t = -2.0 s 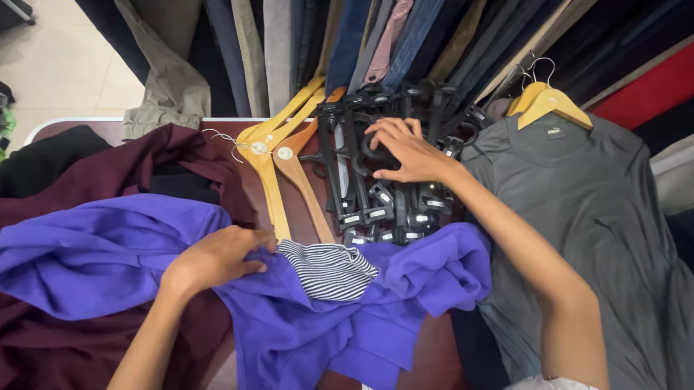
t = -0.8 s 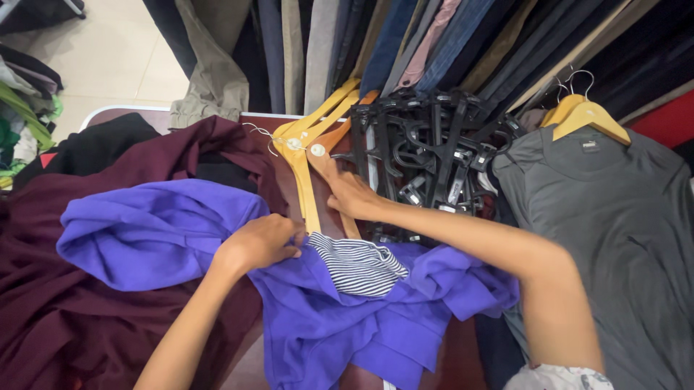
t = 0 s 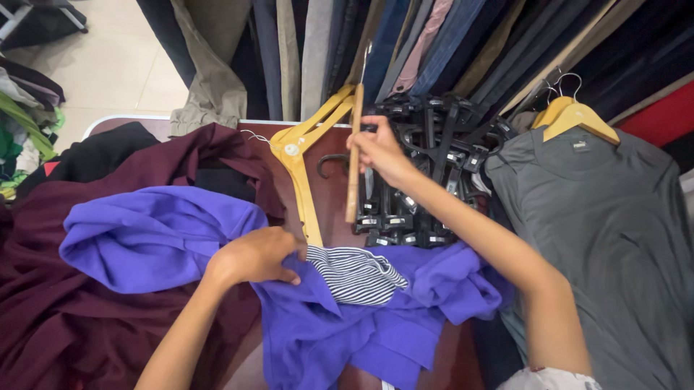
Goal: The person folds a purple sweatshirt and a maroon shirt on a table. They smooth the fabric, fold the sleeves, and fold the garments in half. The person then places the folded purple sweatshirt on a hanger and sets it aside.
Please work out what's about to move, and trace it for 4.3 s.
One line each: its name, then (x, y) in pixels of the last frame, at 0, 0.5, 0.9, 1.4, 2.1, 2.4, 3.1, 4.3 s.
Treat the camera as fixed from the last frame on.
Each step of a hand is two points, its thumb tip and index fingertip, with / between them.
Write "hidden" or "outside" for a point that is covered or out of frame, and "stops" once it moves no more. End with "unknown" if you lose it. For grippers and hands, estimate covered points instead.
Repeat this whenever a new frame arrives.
purple sweatshirt with striped collar: (323, 295) (322, 291) (323, 286) (345, 281) (352, 223) (351, 230) (343, 227) (353, 224)
brown wooden hanger: (357, 125) (413, 132) (457, 185) (491, 186) (475, 133) (474, 176) (458, 206) (485, 187)
left hand: (295, 283)/(303, 257) (300, 260)/(308, 237) (301, 251)/(302, 236) (254, 248)/(271, 239) (286, 157)/(291, 125) (295, 216)/(298, 192) (337, 292)/(334, 269) (296, 239)/(287, 186)
right hand: (352, 136)/(360, 119) (433, 183)/(420, 173) (467, 233)/(461, 218) (496, 246)/(506, 224) (500, 150)/(500, 140) (499, 199)/(513, 196) (477, 194)/(465, 181) (467, 216)/(503, 210)

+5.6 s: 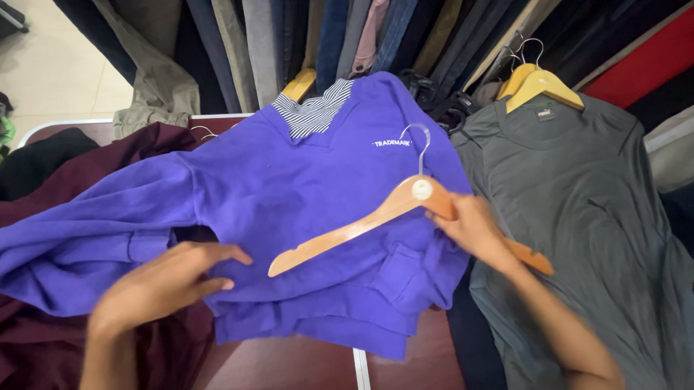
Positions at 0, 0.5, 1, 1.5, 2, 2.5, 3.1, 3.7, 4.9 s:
purple sweatshirt with striped collar: (309, 214) (317, 188) (319, 189) (324, 183) (328, 183) (320, 183) (322, 183) (321, 182) (322, 192)
brown wooden hanger: (421, 194) (442, 100) (447, 130) (418, 202) (460, 218) (368, 266) (358, 268) (353, 243) (357, 220)
left hand: (235, 286)/(251, 259) (215, 194)/(210, 153) (301, 243)/(296, 221) (339, 247)/(343, 222) (332, 246)/(339, 223) (330, 208)/(334, 199) (330, 197)/(332, 184) (350, 235)/(346, 218) (367, 242)/(361, 179)
right hand: (429, 216)/(438, 208) (442, 123)/(458, 110) (444, 161)/(459, 146) (422, 227)/(430, 203) (478, 245)/(473, 211) (400, 282)/(375, 243) (390, 286)/(368, 250) (396, 257)/(406, 224) (410, 227)/(406, 195)

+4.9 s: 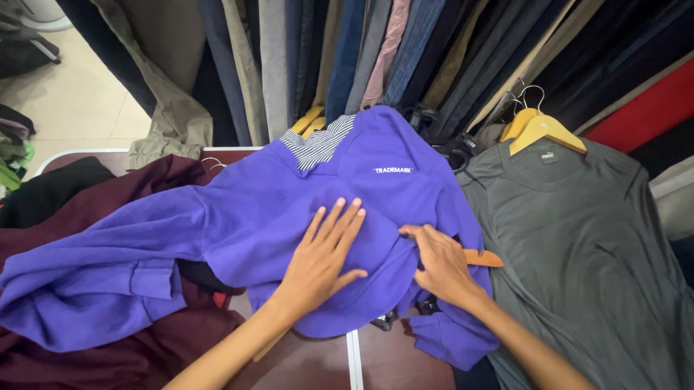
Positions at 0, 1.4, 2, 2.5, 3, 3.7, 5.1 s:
purple sweatshirt with striped collar: (323, 222) (322, 224) (324, 225) (323, 242) (322, 245) (325, 246) (327, 217)
brown wooden hanger: (356, 251) (355, 257) (354, 257) (352, 255) (349, 255) (350, 254) (378, 197)
left hand: (364, 274)/(360, 212) (362, 267)/(368, 234) (351, 251)/(357, 216) (374, 303)/(382, 271) (307, 195)/(305, 183) (330, 220)/(324, 212) (246, 208)/(253, 172)
right hand: (407, 261)/(404, 229) (400, 270)/(404, 244) (400, 270)/(408, 248) (397, 267)/(416, 246) (395, 267)/(410, 245) (395, 267)/(422, 244) (440, 206)/(449, 172)

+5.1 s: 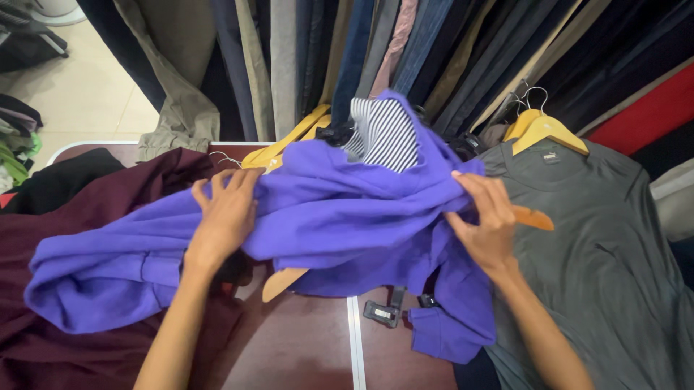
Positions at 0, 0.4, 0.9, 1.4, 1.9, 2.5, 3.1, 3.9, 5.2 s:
purple sweatshirt with striped collar: (334, 217) (335, 214) (334, 214) (334, 211) (335, 212) (334, 221) (341, 222) (339, 222) (355, 244)
brown wooden hanger: (385, 197) (375, 200) (390, 190) (390, 183) (391, 184) (393, 185) (395, 183) (394, 184) (387, 187)
left hand: (253, 205)/(260, 170) (225, 171)/(228, 154) (296, 248)/(296, 230) (280, 218)/(286, 206) (275, 198)/(265, 193) (329, 286)/(317, 267) (291, 242)/(265, 232) (312, 271)/(296, 271) (356, 244)/(367, 209)
right hand: (446, 208)/(456, 174) (428, 212)/(435, 178) (425, 208)/(438, 176) (428, 205)/(443, 174) (431, 204)/(447, 175) (434, 200)/(451, 174) (432, 204)/(449, 175) (432, 201)/(448, 175) (427, 209)/(439, 181)

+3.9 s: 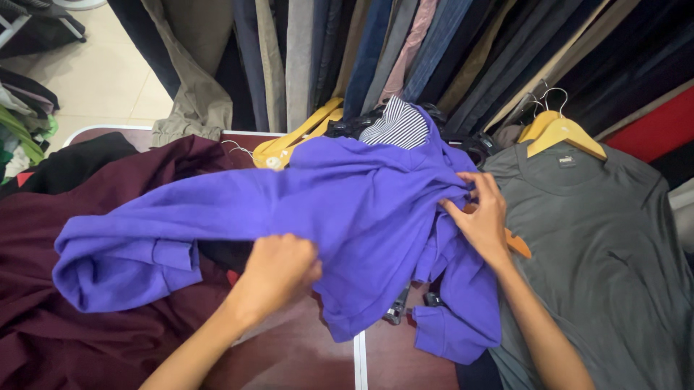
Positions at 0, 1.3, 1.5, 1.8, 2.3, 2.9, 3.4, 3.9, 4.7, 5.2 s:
purple sweatshirt with striped collar: (347, 217) (362, 240) (361, 238) (361, 240) (353, 250) stops
brown wooden hanger: (403, 182) (397, 184) (395, 182) (393, 185) (378, 196) (375, 198) stops
left hand: (318, 264)/(302, 263) (363, 239)/(376, 204) (379, 265)/(397, 227) (377, 264)/(384, 235) (353, 162)/(363, 134) (402, 149)/(403, 140) (428, 139)/(427, 130) (379, 133)/(384, 120) (390, 119)/(380, 120) (401, 142)/(401, 134)
right hand: (442, 201)/(459, 174) (436, 208)/(450, 180) (440, 209)/(457, 180) (439, 208)/(463, 186) (418, 224)/(439, 200) (414, 221)/(441, 195) (416, 220)/(448, 198) stops

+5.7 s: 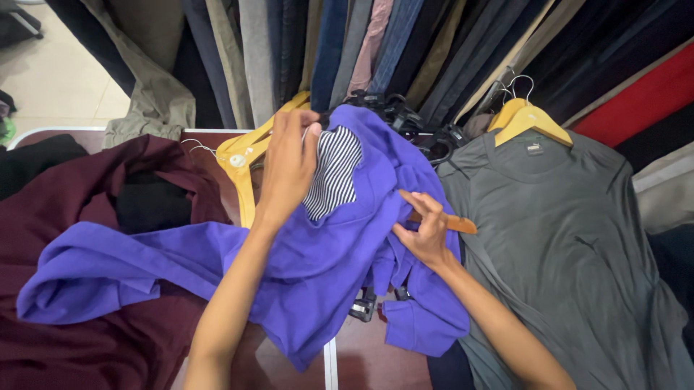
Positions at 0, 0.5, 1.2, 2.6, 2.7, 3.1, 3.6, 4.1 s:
purple sweatshirt with striped collar: (323, 249) (323, 249) (330, 249) (330, 234) (328, 233) (325, 234) (325, 242) (320, 240)
brown wooden hanger: (343, 198) (342, 199) (356, 187) (385, 160) (386, 158) (389, 158) (389, 163) (394, 161)
left hand: (318, 125)/(315, 122) (322, 129)/(317, 131) (355, 211)/(350, 168) (284, 212)/(309, 178) (289, 216)/(315, 184) (332, 297)/(366, 260) (251, 212)/(248, 199) (184, 190)/(169, 197)
right hand: (389, 218)/(420, 197) (388, 218)/(419, 196) (408, 214)/(403, 181) (415, 198)/(428, 165) (415, 199)/(429, 166) (419, 198)/(435, 166) (415, 200)/(436, 171) (415, 200)/(440, 172)

